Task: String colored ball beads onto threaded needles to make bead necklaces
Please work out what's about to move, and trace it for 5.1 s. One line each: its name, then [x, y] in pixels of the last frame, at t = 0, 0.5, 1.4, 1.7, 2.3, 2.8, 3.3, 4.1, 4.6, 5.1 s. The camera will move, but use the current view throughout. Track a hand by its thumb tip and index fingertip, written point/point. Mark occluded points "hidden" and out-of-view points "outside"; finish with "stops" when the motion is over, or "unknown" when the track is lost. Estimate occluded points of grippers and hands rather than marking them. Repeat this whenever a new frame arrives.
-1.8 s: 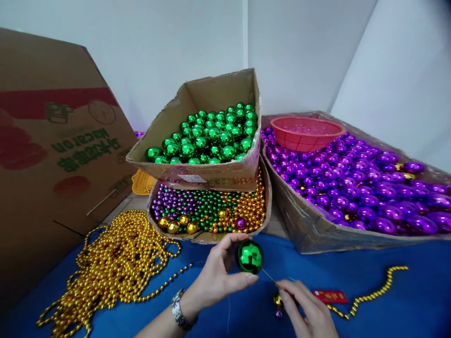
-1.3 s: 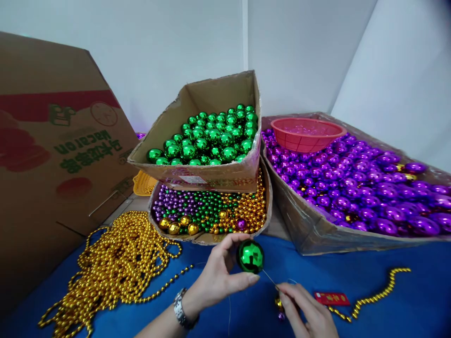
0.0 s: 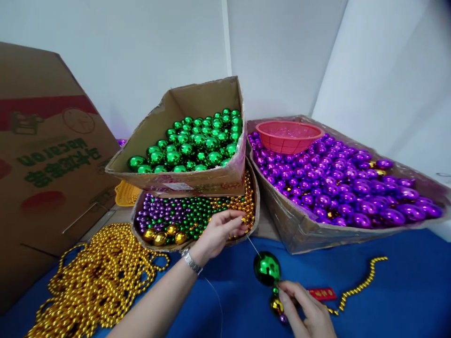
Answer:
long threading needle: [259, 255] [253, 259] [259, 257] [277, 240] [447, 251] [267, 261] [251, 266] [254, 273] [255, 277] [253, 263]
large green ball bead: [266, 269] [260, 270] [268, 297] [273, 294] [278, 288] [292, 312] hidden hidden hidden hidden
small gold bead: [244, 221] [238, 236] [271, 297] [276, 289] [275, 309] [275, 328] stops
medium purple ball bead: [231, 230] [231, 230] [231, 230] [231, 230] [231, 230] [233, 228] [230, 231] [235, 251] [234, 257] [261, 279]
gold bead strand with red tag: [340, 308] [340, 308] [340, 308] [340, 308] [340, 301] [345, 298] stops
left hand: [242, 221]/[246, 217] [235, 234]/[238, 231] [242, 235]/[248, 238] [261, 265]/[265, 250] [281, 294]/[280, 265] [241, 229]/[240, 226] [229, 227]/[231, 218] [241, 257]/[235, 235] [241, 267]/[233, 241] [217, 233]/[219, 222]
right hand: [282, 296]/[276, 292] [279, 297]/[272, 291] [276, 284]/[265, 280] [283, 277]/[274, 266] [377, 299]/[370, 288] [282, 300]/[273, 291] [274, 307]/[263, 295] [275, 303]/[263, 291] [275, 306]/[263, 293] [278, 306]/[269, 293]

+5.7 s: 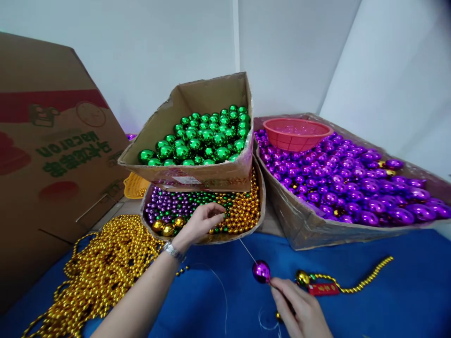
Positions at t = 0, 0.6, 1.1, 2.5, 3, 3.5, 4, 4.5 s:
long threading needle: [253, 258] [252, 259] [253, 256] [257, 264] [258, 268] [256, 269] [253, 279] [244, 301]
medium purple ball bead: [261, 271] [260, 270] [261, 271] [262, 271] [263, 274] [262, 276] [257, 288] [245, 315]
small green bead: [225, 215] [235, 234] [254, 258] [254, 259] [255, 264] [254, 266] [250, 276] [241, 296]
medium gold ball bead: [219, 216] [219, 216] hidden [241, 244] [241, 249] [240, 251] [236, 262] [222, 290]
left hand: [223, 216]/[224, 214] [235, 233]/[241, 231] [227, 221]/[226, 215] [249, 253]/[243, 228] [249, 261]/[241, 233] [248, 263]/[242, 240] [237, 268]/[235, 248] [226, 301]/[224, 275]
right hand: [276, 295]/[268, 285] [276, 293]/[267, 287] [276, 290]/[267, 282] [276, 289]/[268, 285] [278, 291]/[269, 286] [276, 293]/[268, 290] [271, 304]/[263, 301] [257, 330]/[254, 316]

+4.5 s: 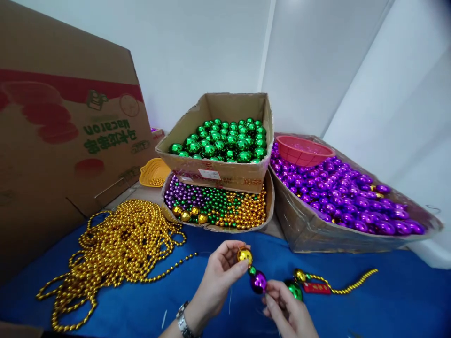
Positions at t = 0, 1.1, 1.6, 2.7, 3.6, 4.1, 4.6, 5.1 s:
long threading needle: [254, 275] [267, 261] [270, 251] [264, 241] [261, 238] [265, 246] [277, 235] [302, 206]
medium purple ball bead: [258, 282] [276, 270] hidden [279, 277] [276, 282] [278, 283] [281, 280] [280, 272]
small green bead: [252, 271] [264, 265] hidden hidden [266, 280] [269, 278] [270, 276] hidden
medium gold ball bead: [245, 256] [260, 257] [279, 294] [272, 286] [271, 271] [272, 270] [271, 262] hidden
small purple bead: hidden hidden hidden hidden [253, 210] [262, 238] hidden hidden
left hand: [249, 262]/[246, 246] [256, 239]/[257, 239] [266, 234]/[269, 237] [206, 199]/[205, 195] [248, 212]/[251, 210] [262, 228]/[262, 229] [275, 222]/[277, 221] [295, 259]/[295, 260]
right hand: [267, 295]/[262, 289] [289, 279]/[281, 266] [282, 271]/[272, 268] [277, 261]/[269, 257] [279, 262]/[270, 257] [279, 258]/[270, 254] [282, 247]/[273, 244] [308, 227]/[298, 218]

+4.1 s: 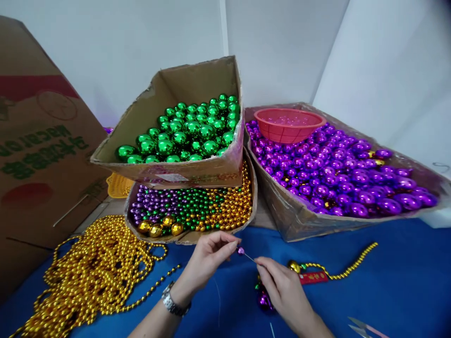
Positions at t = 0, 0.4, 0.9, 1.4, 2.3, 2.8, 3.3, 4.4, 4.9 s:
long threading needle: [248, 256] [256, 250] [282, 213] [322, 213] [405, 215] hidden hidden [238, 264] [251, 268]
large green ball bead: hidden hidden [289, 292] [275, 260] [268, 259] stops
medium purple ball bead: [265, 300] [266, 303] [267, 288] [260, 274] [250, 256] stops
small green bead: [258, 287] [257, 289] hidden hidden [247, 269] stops
small purple bead: [241, 251] hidden hidden hidden [267, 277] stops
large green ball bead: hidden hidden hidden hidden hidden [206, 121] [186, 176] [209, 235] [228, 251]
left hand: [237, 244]/[239, 242] [248, 239]/[252, 236] [283, 269]/[283, 270] [264, 267]/[268, 261] [242, 194]/[251, 178] [216, 128]/[208, 122] [192, 175]/[194, 149] [205, 231]/[210, 222] [235, 263]/[229, 234]
right hand: [265, 270]/[255, 265] [265, 260]/[255, 257] [290, 243]/[277, 230] outside [392, 267]/[378, 257] unknown

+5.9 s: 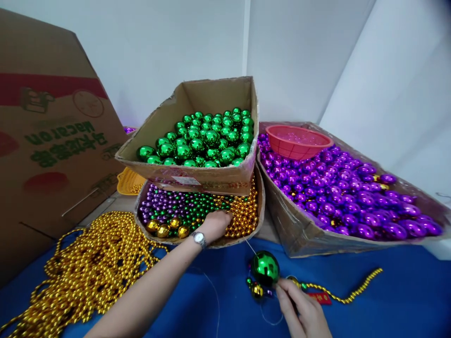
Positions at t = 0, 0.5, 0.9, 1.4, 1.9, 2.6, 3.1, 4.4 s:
long threading needle: [259, 258] [255, 258] [255, 257] [258, 267] [249, 267] [283, 259] [287, 256] [267, 262]
large green ball bead: [265, 269] [262, 265] [263, 266] [262, 268] [255, 284] [271, 306] stops
small gold bead: hidden [239, 229] [239, 233] [250, 253] [248, 274] [283, 318] stops
medium purple ball bead: hidden hidden hidden hidden hidden hidden [339, 193] [244, 222]
left hand: [228, 224]/[232, 224] [236, 229]/[240, 224] [235, 232]/[242, 227] [247, 249]/[252, 245] [241, 255]/[248, 255] [310, 208]/[312, 210] [333, 209]/[339, 202] [242, 217]/[245, 210]
right hand: [279, 294]/[272, 287] [276, 291]/[269, 287] [280, 292]/[271, 283] [276, 290]/[268, 290] [271, 293]/[261, 278] [292, 285]/[276, 287] [298, 286]/[280, 283] [289, 300]/[279, 290]

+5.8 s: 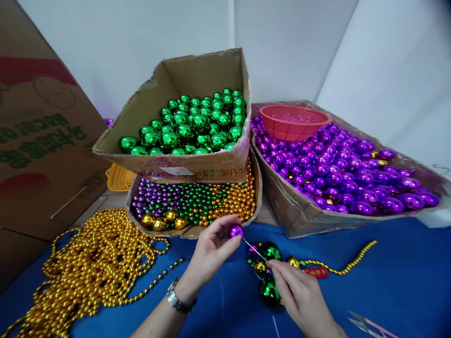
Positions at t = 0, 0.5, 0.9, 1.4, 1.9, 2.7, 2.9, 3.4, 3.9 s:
long threading needle: [255, 250] [257, 256] [258, 257] [252, 246] [257, 242] [251, 241] [250, 242] [251, 246] [243, 249]
medium purple ball bead: [236, 232] [238, 242] [241, 247] [262, 256] [266, 251] [260, 250] [258, 252] [261, 258] [254, 260]
small green bead: hidden hidden hidden hidden hidden [234, 222] [234, 227] [252, 247] [243, 250]
medium gold ball bead: [180, 223] [180, 223] [180, 223] [180, 223] [180, 223] [180, 223] [180, 223] [191, 221] [205, 217]
left hand: [240, 236]/[238, 218] [244, 250]/[238, 225] [248, 258]/[241, 230] [222, 202]/[222, 196] [233, 199]/[234, 195] [235, 225]/[237, 217] [238, 233]/[239, 220] [196, 222]/[197, 216] [203, 210]/[208, 206]
right hand: [278, 277]/[267, 264] [275, 275]/[265, 266] [275, 274]/[265, 266] [277, 272]/[268, 265] [280, 270]/[271, 262] [276, 269]/[267, 259] [274, 269]/[266, 259] [271, 271]/[263, 272] [268, 275]/[258, 271]

